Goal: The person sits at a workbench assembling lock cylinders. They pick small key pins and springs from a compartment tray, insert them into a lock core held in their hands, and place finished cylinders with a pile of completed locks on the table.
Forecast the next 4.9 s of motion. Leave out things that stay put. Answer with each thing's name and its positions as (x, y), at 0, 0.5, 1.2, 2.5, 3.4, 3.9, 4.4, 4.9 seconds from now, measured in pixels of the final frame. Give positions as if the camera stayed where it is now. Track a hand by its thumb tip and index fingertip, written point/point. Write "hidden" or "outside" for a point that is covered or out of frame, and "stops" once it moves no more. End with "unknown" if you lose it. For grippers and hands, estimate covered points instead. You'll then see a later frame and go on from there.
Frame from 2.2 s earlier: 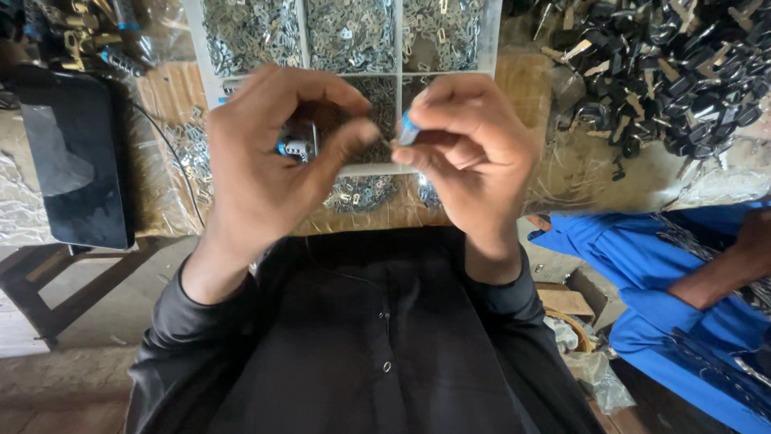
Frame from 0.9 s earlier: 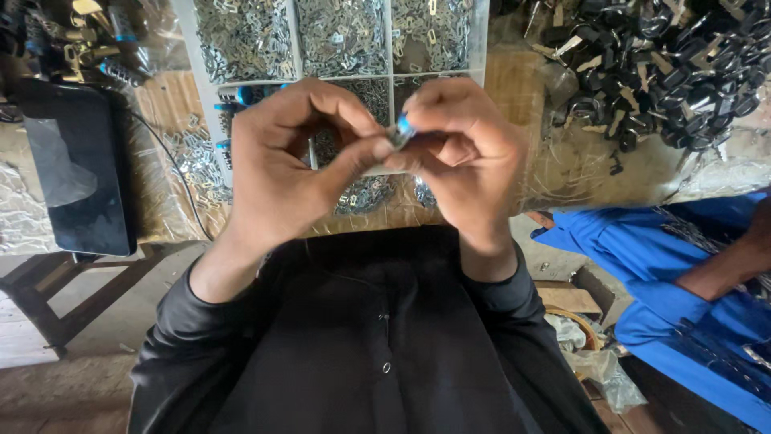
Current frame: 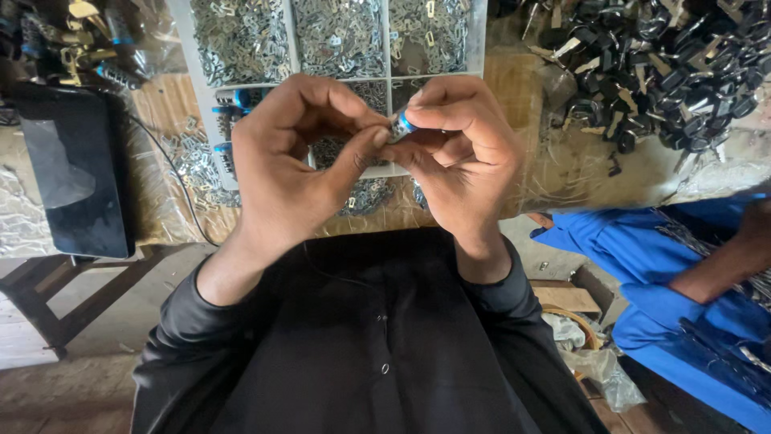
grey lock core with blue cap: (401, 125) (408, 117) (406, 117) (403, 126) (424, 105) (407, 117) (396, 127) (402, 116)
left hand: (373, 136)/(352, 113) (366, 129)/(355, 111) (363, 123)/(370, 111) (371, 135)/(350, 128) (301, 343)/(327, 340) (339, 141)/(340, 124) (364, 145)/(364, 123) (353, 135)/(350, 122)
right hand: (385, 144)/(413, 117) (393, 143)/(422, 109) (388, 141)/(418, 110) (387, 142)/(416, 121) (405, 129)/(437, 88) (393, 142)/(421, 103) (389, 145)/(411, 117) (393, 137)/(410, 99)

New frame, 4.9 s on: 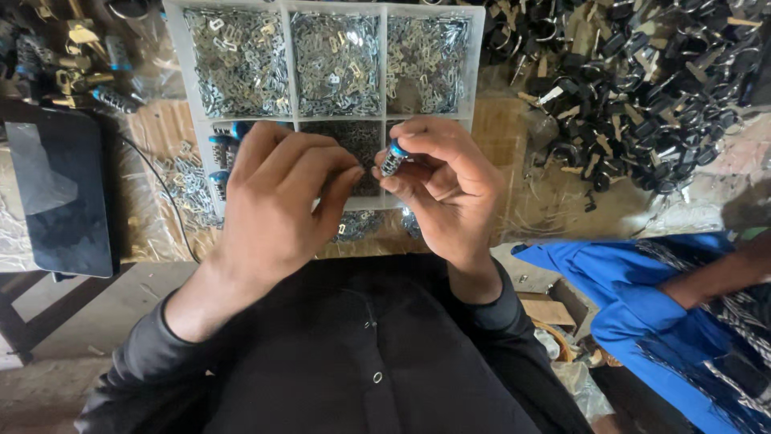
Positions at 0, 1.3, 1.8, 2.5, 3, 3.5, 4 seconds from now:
grey lock core with blue cap: (393, 159) (403, 284) (435, 309) (428, 292) (554, 316) (506, 256) (373, 308)
black-headed keys on a ring: hidden hidden hidden hidden (512, 291) (463, 241) (463, 241)
left hand: (345, 172)/(343, 162) (451, 201)/(467, 194) unknown
right hand: (383, 177)/(401, 146) (396, 300)/(416, 276) (431, 322)/(445, 303) (416, 305)/(437, 288) (520, 310)/(571, 301) (485, 268)/(524, 248) (372, 326)/(378, 296)

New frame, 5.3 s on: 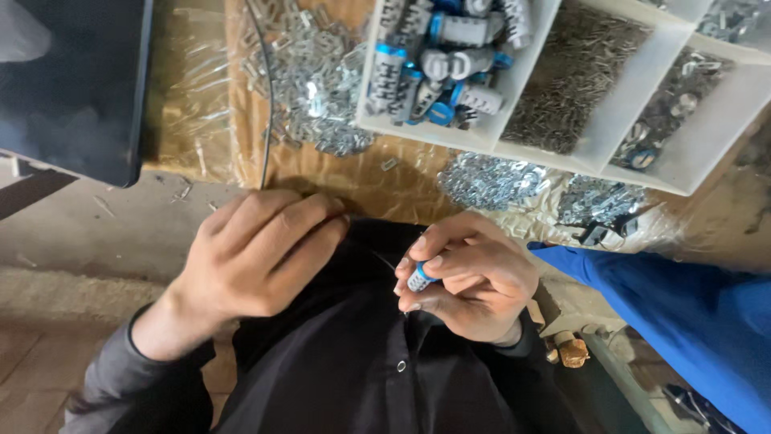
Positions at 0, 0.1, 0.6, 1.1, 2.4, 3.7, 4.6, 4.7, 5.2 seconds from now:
grey lock core with blue cap: (422, 276) (419, 270) (434, 269) (415, 287) (389, 265) (464, 311) (496, 299) (496, 309) (504, 318)
left hand: (332, 219)/(345, 206) (324, 220)/(329, 208) (413, 278)/(420, 272) (396, 275)/(397, 246) (372, 265)/(370, 264) (373, 222)/(379, 209) (508, 310)/(526, 306) (516, 312)/(530, 307) (485, 312)/(509, 280)
right hand: (410, 296)/(433, 260) (408, 291)/(429, 252) (423, 294)/(439, 252) (412, 324)/(416, 274) (384, 305)/(395, 250) (454, 337)/(475, 287) (493, 326)/(508, 287) (492, 333)/(509, 292) (495, 346)/(511, 306)

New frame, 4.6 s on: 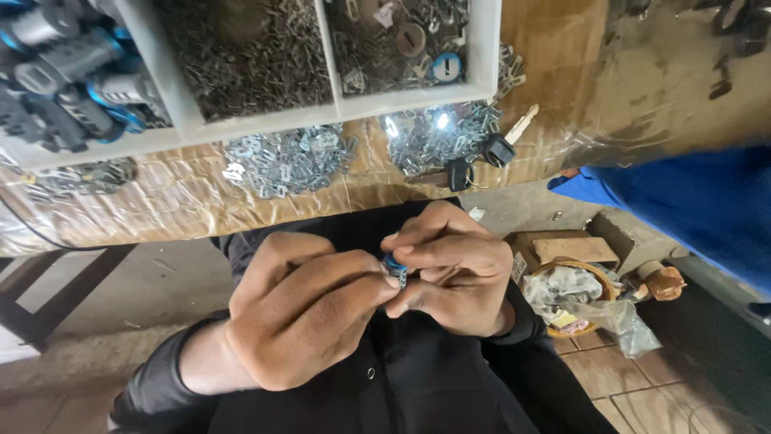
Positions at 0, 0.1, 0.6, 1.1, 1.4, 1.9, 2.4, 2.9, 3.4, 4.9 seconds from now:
grey lock core with blue cap: (396, 270) (388, 283) (398, 290) (442, 287) (432, 279) (408, 272) (398, 262) (432, 269) (367, 263) (343, 266)
left hand: (384, 284)/(378, 278) (381, 286)/(372, 279) (368, 291)/(368, 251) (359, 207)/(383, 178) (348, 222)/(355, 211) (320, 274)/(325, 266) (381, 288)/(382, 280) (352, 210)/(365, 184) (328, 274)/(318, 274) (280, 283)/(269, 277)
right hand: (401, 301)/(406, 254) (392, 311)/(396, 261) (396, 324)/(401, 276) (440, 315)/(451, 269) (423, 312)/(438, 262) (402, 303)/(417, 251) (394, 304)/(400, 251) (423, 308)/(438, 254) (370, 291)/(371, 244) (344, 298)/(346, 249)

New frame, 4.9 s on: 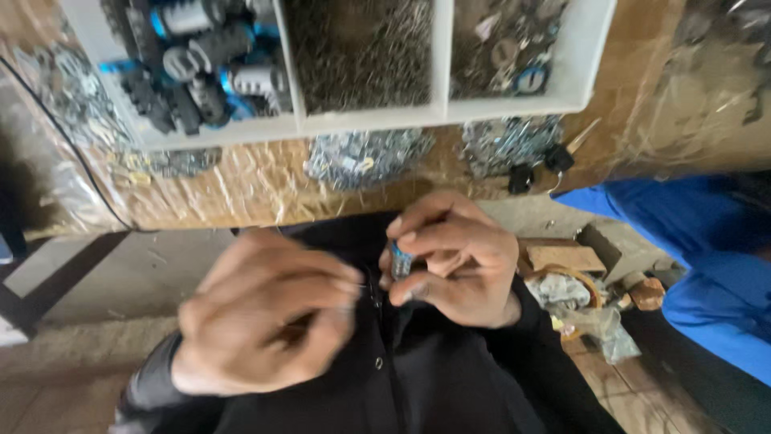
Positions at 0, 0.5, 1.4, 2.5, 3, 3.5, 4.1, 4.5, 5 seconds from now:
grey lock core with blue cap: (401, 260) (422, 272) (576, 255) (391, 284) hidden hidden hidden hidden hidden
black-headed keys on a ring: (542, 169) (542, 169) (546, 168) (321, 332) hidden hidden hidden hidden hidden
grey lock core with blue cap: hidden hidden hidden hidden (230, 34) outside outside outside (480, 12)
left hand: (348, 273)/(346, 267) (411, 289)/(422, 283) (500, 228)/(546, 196) (362, 333)/(374, 321) (211, 83)/(179, 62) (383, 20)/outside (420, 15)/outside (413, 7)/outside outside
right hand: (399, 292)/(406, 245) (425, 302)/(427, 256) (578, 279)/(581, 245) (392, 299)/(393, 256) (439, 68)/outside outside (459, 51)/outside (462, 51)/outside (466, 41)/outside

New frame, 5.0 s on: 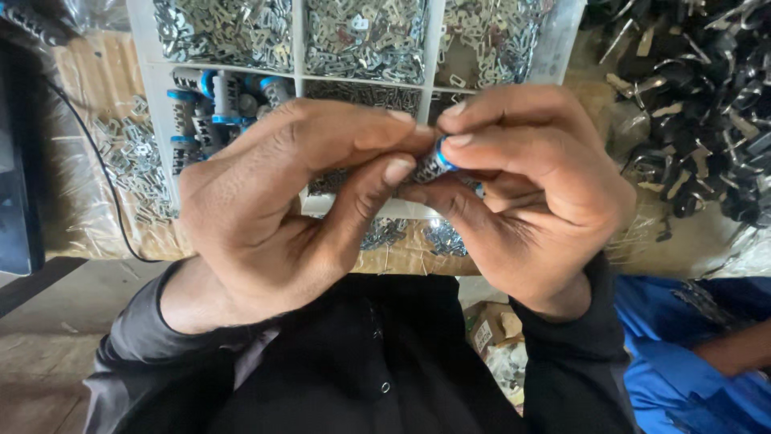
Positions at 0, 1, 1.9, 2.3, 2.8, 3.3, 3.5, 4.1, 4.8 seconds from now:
grey lock core with blue cap: (436, 160) (439, 138) (434, 160) (440, 160) (432, 166) (445, 136) (440, 144) (420, 164) (446, 133)
left hand: (395, 158)/(386, 127) (361, 161)/(380, 142) (408, 163)/(399, 147) (412, 173)/(401, 153) (426, 173)/(409, 150) (397, 156)/(390, 150) (387, 153)/(384, 142) (397, 169)/(383, 156) (384, 150)/(380, 143)
right hand: (426, 174)/(456, 136) (434, 159)/(466, 103) (428, 181)/(467, 136) (422, 182)/(460, 139) (421, 176)/(450, 136) (433, 158)/(466, 101) (435, 163)/(467, 107) (428, 157)/(451, 124) (432, 158)/(469, 103)

